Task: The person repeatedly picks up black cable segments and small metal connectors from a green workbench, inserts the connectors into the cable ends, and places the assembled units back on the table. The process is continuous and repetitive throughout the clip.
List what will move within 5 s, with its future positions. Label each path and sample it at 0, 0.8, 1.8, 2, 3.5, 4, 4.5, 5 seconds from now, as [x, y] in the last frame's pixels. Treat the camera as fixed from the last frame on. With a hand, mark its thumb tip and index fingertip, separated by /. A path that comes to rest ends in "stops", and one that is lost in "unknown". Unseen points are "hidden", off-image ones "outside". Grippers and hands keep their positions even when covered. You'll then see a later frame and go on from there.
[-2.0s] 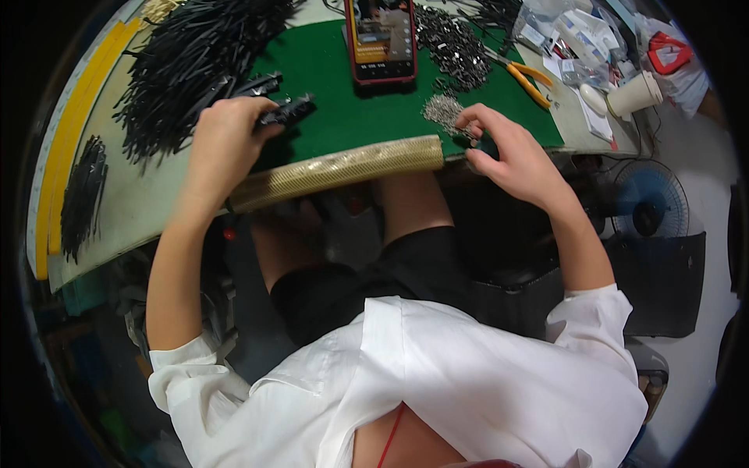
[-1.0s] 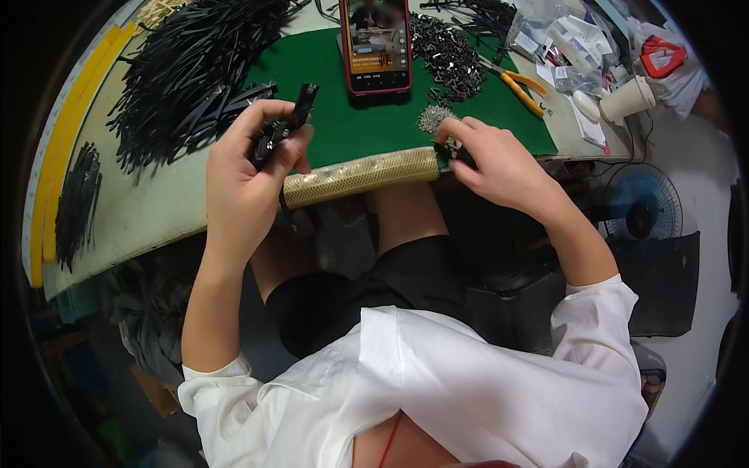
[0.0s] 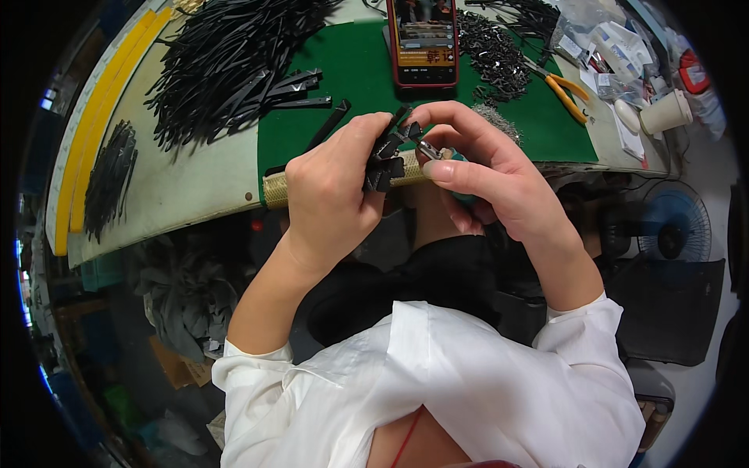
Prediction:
bundle of black plastic strips (eyeglass temples): [385, 158] [374, 141] [335, 124] [332, 124] [387, 171] [301, 98] [282, 105] [267, 112]
small teal electric screwdriver: [456, 172] [426, 162] [516, 155] [513, 154] [443, 187] [431, 183] [467, 181] [485, 171]
left hand: [375, 162]/[388, 118] [353, 144]/[358, 111] [356, 124]/[354, 102] [349, 126]/[350, 100] [367, 170]/[377, 125] [284, 113]/[291, 80] [269, 66]/[260, 62] [284, 127]/[262, 118]
right hand: [432, 164]/[411, 127] [402, 171]/[418, 113] [508, 159]/[500, 140] [506, 157]/[498, 137] [431, 147]/[411, 141] [408, 187]/[415, 147] [439, 189]/[442, 151] [461, 175]/[462, 142]

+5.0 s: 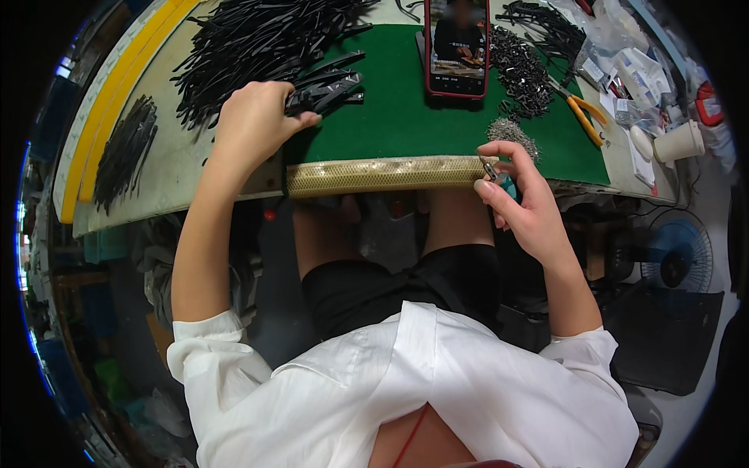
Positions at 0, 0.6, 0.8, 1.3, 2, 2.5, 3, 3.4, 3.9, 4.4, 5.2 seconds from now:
bundle of black plastic strips (eyeglass temples): [295, 103] [337, 97] [305, 75] [244, 37] [354, 120] [402, 159] [403, 174] [303, 81] [304, 93] [306, 90] [407, 159]
small teal electric screwdriver: [503, 183] [547, 169] [538, 169] [527, 167] [521, 162] [471, 185] [445, 181] [490, 184] [534, 173] [530, 171] [492, 170]
left hand: [310, 120]/[288, 109] [331, 105]/[320, 97] [320, 80]/[315, 74] [280, 40]/[275, 32] [393, 123]/[391, 104] [387, 152]/[411, 116] [381, 166]/[405, 129] [297, 90]/[301, 66] [311, 104]/[302, 89] [332, 100]/[338, 65] [390, 155]/[411, 116]
right hand: [481, 184]/[484, 152] [527, 165]/[531, 141] [525, 171]/[523, 142] [518, 171]/[512, 148] [517, 168]/[505, 142] [452, 165]/[433, 129] [438, 162]/[442, 137] [465, 185]/[482, 136] [525, 179]/[520, 153] [524, 177]/[519, 155] [475, 176]/[455, 133]

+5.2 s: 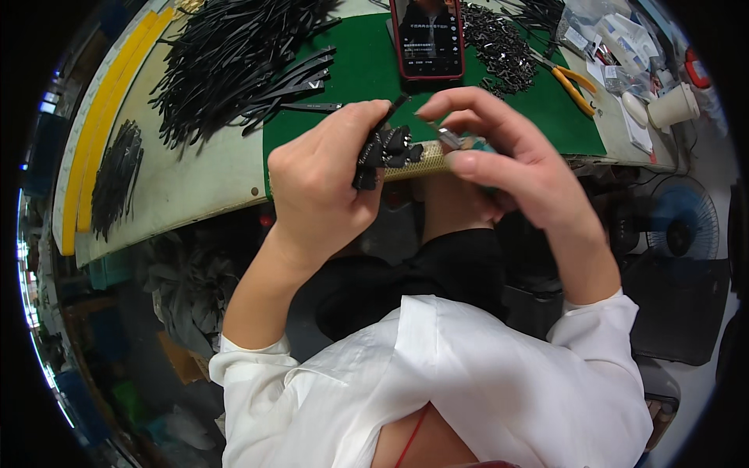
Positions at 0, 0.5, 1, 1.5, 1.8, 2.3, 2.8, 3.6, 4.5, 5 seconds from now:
bundle of black plastic strips (eyeglass temples): [384, 151] [391, 170] [365, 119] [292, 91] [249, 76] [282, 119] [296, 124] [383, 157] [244, 93] [279, 92]
small teal electric screwdriver: [475, 152] [455, 178] [435, 159] [526, 147] [526, 151] [520, 150] [511, 143] [459, 160] [470, 87] [536, 108]
left hand: [367, 149]/[382, 106] [380, 158]/[384, 114] [333, 131]/[342, 95] [278, 101]/[280, 87] [253, 81]/[255, 60] [309, 121]/[308, 83] [329, 123]/[321, 96] [365, 152]/[389, 104] [256, 102]/[250, 76] [266, 102]/[265, 86]
right hand: [456, 161]/[432, 118] [435, 146]/[413, 125] [413, 160]/[422, 117] [505, 150]/[509, 118] [518, 157]/[509, 132] [513, 154]/[504, 133] [509, 151]/[496, 129] [439, 155]/[413, 115] [473, 86]/[427, 40] [518, 112]/[512, 77]

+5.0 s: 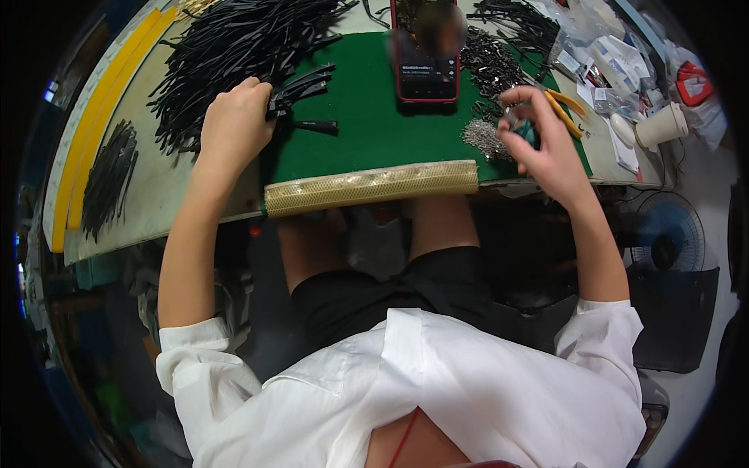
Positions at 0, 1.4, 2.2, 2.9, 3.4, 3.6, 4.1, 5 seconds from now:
bundle of black plastic strips (eyeglass temples): [276, 105] [284, 119] [364, 175] [366, 178] [262, 111] [297, 121] [276, 77] [276, 112]
small teal electric screwdriver: [525, 132] [487, 167] [439, 187] [417, 174] [502, 189] [518, 175] [507, 175] [484, 164]
left hand: [263, 114]/[264, 99] [316, 126]/[315, 91] [355, 177]/[370, 127] [363, 177]/[367, 136] [274, 119]/[261, 103] [300, 130]/[298, 106] [319, 77]/[314, 58] [313, 109]/[307, 73]
right hand: [508, 136]/[504, 101] [478, 169]/[472, 149] [418, 177]/[397, 139] [398, 178]/[409, 131] [478, 194]/[482, 150] [495, 178]/[499, 143] [498, 182]/[489, 157] [479, 167]/[469, 147]

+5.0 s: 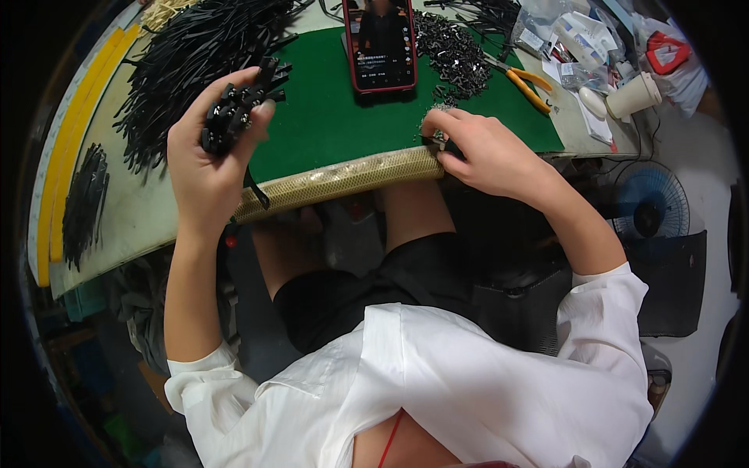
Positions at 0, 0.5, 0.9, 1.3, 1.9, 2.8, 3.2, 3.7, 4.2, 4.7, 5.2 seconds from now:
bundle of black plastic strips (eyeglass temples): [232, 117] [272, 145] [326, 177] [334, 184] [224, 104] [223, 104] [236, 125] [248, 137] [286, 156] [325, 186] [335, 178]
small teal electric screwdriver: [451, 147] [444, 134] [400, 178] [389, 184] [441, 167] [469, 156] [464, 152] [456, 147] [442, 149] [397, 189] [372, 172]
left hand: [268, 109]/[259, 74] [289, 140]/[285, 109] [324, 170]/[325, 124] [308, 175]/[322, 130] [223, 112]/[219, 88] [235, 112]/[241, 83] [265, 124]/[260, 100] [280, 151]/[278, 114] [315, 150]/[311, 118] [327, 181]/[323, 136] [317, 178]/[321, 139]
right hand: [445, 150]/[433, 132] [423, 150]/[405, 123] [375, 168]/[347, 132] [372, 151]/[364, 136] [413, 174]/[421, 121] [461, 162]/[451, 142] [456, 158]/[446, 137] [447, 151]/[435, 132] [422, 161]/[404, 136] [374, 168]/[348, 140] [354, 183]/[362, 126]

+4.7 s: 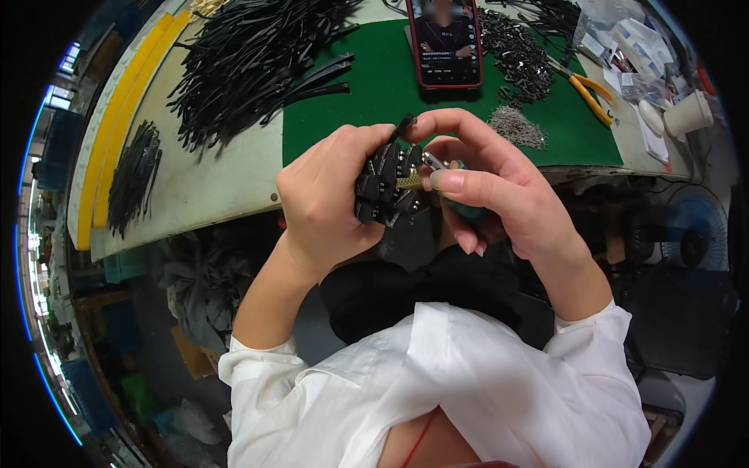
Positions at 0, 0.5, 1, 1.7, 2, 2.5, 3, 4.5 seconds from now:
bundle of black plastic strips (eyeglass temples): [387, 181] [397, 174] [285, 81] [323, 82] [300, 69] [279, 85] [314, 102] [316, 116]
small teal electric screwdriver: [460, 193] [435, 172] [511, 50] [545, 149] [527, 158] [523, 158] [519, 154] [504, 142]
left hand: [389, 176]/[389, 132] [379, 172]/[386, 133] [288, 87]/[279, 71] [303, 88]/[314, 72] [296, 78]/[297, 54] [322, 89]/[319, 86] [355, 117]/[355, 77] [356, 125]/[351, 104]
right hand: [440, 170]/[414, 137] [416, 181]/[428, 124] [513, 54]/[481, 4] [534, 152]/[529, 122] [518, 166]/[508, 141] [514, 163]/[499, 134] [511, 161]/[501, 138] [497, 151]/[480, 125]

